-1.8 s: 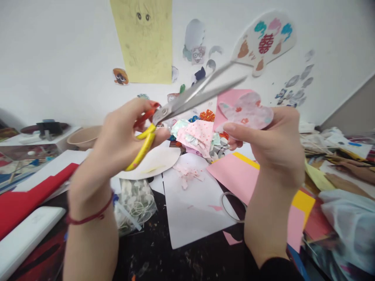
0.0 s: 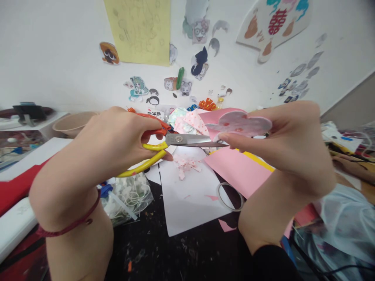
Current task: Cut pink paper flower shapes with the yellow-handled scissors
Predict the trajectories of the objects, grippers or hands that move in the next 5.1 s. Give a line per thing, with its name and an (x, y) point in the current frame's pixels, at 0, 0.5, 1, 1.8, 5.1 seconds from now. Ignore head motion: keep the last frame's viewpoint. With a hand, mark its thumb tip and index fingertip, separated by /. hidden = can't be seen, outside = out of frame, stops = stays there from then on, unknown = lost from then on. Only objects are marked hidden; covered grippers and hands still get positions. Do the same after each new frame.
scissors with yellow and red handles: (176, 140) (175, 136) (173, 134) (171, 133) hidden
floral flower cutout on pink paper: (236, 124) (244, 115) (251, 109) (256, 106) (268, 99)
left hand: (162, 147)/(147, 146) (167, 148)/(157, 139) unknown
right hand: (224, 137)/(238, 150) (225, 135)/(250, 148) (226, 130)/(247, 142) (231, 126)/(252, 141) (238, 117)/(251, 124)

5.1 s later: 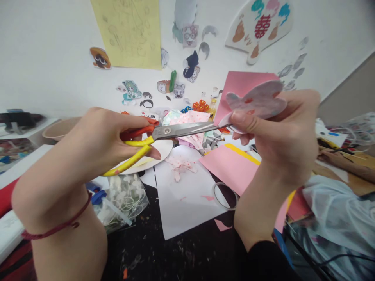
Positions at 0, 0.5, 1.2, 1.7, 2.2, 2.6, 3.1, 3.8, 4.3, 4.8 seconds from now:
scissors with yellow and red handles: hidden (165, 130) (162, 92) (169, 95) (187, 118) (162, 92) (153, 94) (142, 89) (154, 88) (153, 91)
floral flower cutout on pink paper: (251, 99) (251, 98) (214, 100) (205, 107) (200, 126) (201, 111) (214, 96) (195, 104) (188, 125) (185, 130)
right hand: (225, 117)/(237, 124) (225, 115)/(238, 125) (196, 113)/(206, 127) (189, 122)/(197, 129) (186, 138)/(187, 136) (184, 117)/(202, 133) (194, 94)/(198, 109) (183, 100)/(188, 112) (190, 110)/(194, 112) (186, 122)/(191, 121)

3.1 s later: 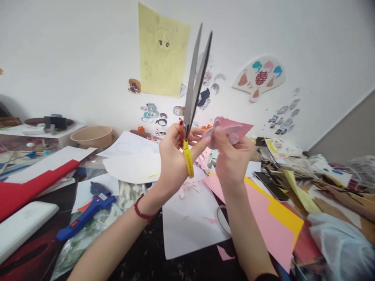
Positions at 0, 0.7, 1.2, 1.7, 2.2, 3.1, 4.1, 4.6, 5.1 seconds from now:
scissors with yellow and red handles: (187, 125) (181, 120) (189, 121) (188, 123) (199, 127) (207, 139) (171, 116) (168, 117) (173, 120)
floral flower cutout on pink paper: (229, 131) (214, 134) (208, 147) (205, 151) (216, 141) (231, 144) (214, 136) (208, 138) (209, 141)
left hand: (215, 141)/(191, 142) (207, 136)/(186, 137) (209, 143)/(187, 140) (205, 145)/(185, 141) (203, 141)/(184, 130) (212, 152)/(187, 137) (204, 133)/(186, 134) (204, 131)/(188, 134) (203, 132)/(192, 137)
right hand: (214, 128)/(216, 137) (205, 130)/(207, 137) (209, 137)/(212, 139) (206, 145)/(209, 145) (222, 130)/(225, 134) (238, 133)/(242, 133) (223, 129)/(221, 134) (220, 131)/(219, 133) (220, 131)/(213, 136)

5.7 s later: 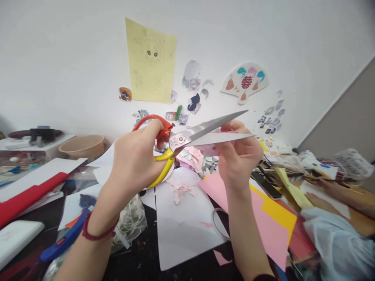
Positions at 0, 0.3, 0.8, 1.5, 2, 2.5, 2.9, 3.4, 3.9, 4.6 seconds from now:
scissors with yellow and red handles: (180, 140) (182, 145) (184, 146) (185, 152) (186, 151) (188, 148) (189, 148) (192, 150) stops
floral flower cutout on pink paper: (212, 147) (226, 143) (217, 153) (207, 158) (208, 157) (208, 155) (210, 156) (211, 158) (214, 160) (214, 161)
left hand: (173, 148)/(162, 143) (168, 152)/(160, 147) (168, 154)/(164, 148) (179, 159)/(161, 159) (181, 159)/(164, 159) (184, 156)/(165, 157) (183, 158)/(166, 158) (185, 158)/(169, 159) (180, 160)/(166, 159) (188, 159)/(165, 158)
right hand: (217, 138)/(223, 146) (220, 144)/(226, 143) (215, 148)/(221, 146) (216, 152)/(222, 153) (216, 150)/(220, 150) (217, 146)/(222, 143) (218, 147)/(223, 141) (221, 147)/(225, 142) stops

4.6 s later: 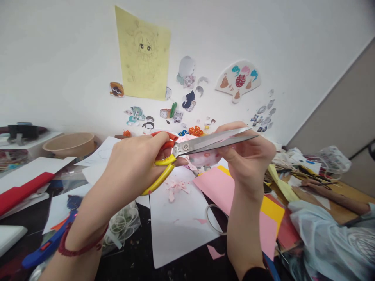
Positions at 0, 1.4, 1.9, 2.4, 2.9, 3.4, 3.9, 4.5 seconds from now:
scissors with yellow and red handles: (184, 148) (171, 131) (157, 118) (173, 129) (174, 132) (172, 129) (173, 128) (166, 128)
floral flower cutout on pink paper: (206, 158) (209, 153) (192, 154) (192, 153) (188, 152) (185, 152) (188, 154) (188, 150)
left hand: (181, 156)/(158, 155) (176, 147)/(152, 152) (183, 133)/(173, 145) (188, 145)/(174, 148) (188, 144)/(172, 148) (185, 146)/(169, 147) stops
right hand: (215, 144)/(220, 141) (212, 143)/(219, 150) (196, 145)/(203, 152) (193, 145)/(197, 152) (192, 142)/(192, 142) (191, 144)/(192, 145) (194, 141)/(198, 139) (187, 142)/(189, 142)

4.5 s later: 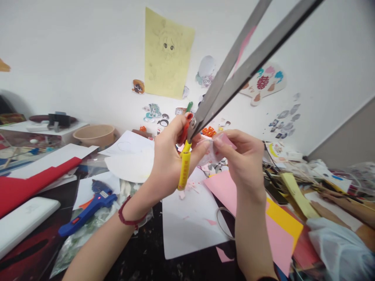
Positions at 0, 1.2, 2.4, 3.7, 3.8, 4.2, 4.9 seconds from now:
scissors with yellow and red handles: (194, 125) (215, 138) (211, 147) (197, 128) (196, 125) (191, 122) (179, 112)
floral flower cutout on pink paper: (214, 149) (230, 148) (226, 155) (217, 149) (217, 149) (216, 149) (212, 140)
left hand: (211, 144)/(196, 143) (222, 150)/(197, 135) (212, 162)/(191, 149) (212, 142)/(200, 142) (215, 143)/(202, 141) (212, 145)/(199, 141) (201, 137)/(189, 134)
right hand: (213, 141)/(214, 141) (243, 133)/(250, 134) (243, 142)/(247, 149) (224, 138)/(228, 139) (226, 137)/(229, 139) (223, 137)/(227, 138) (206, 150)/(207, 152)

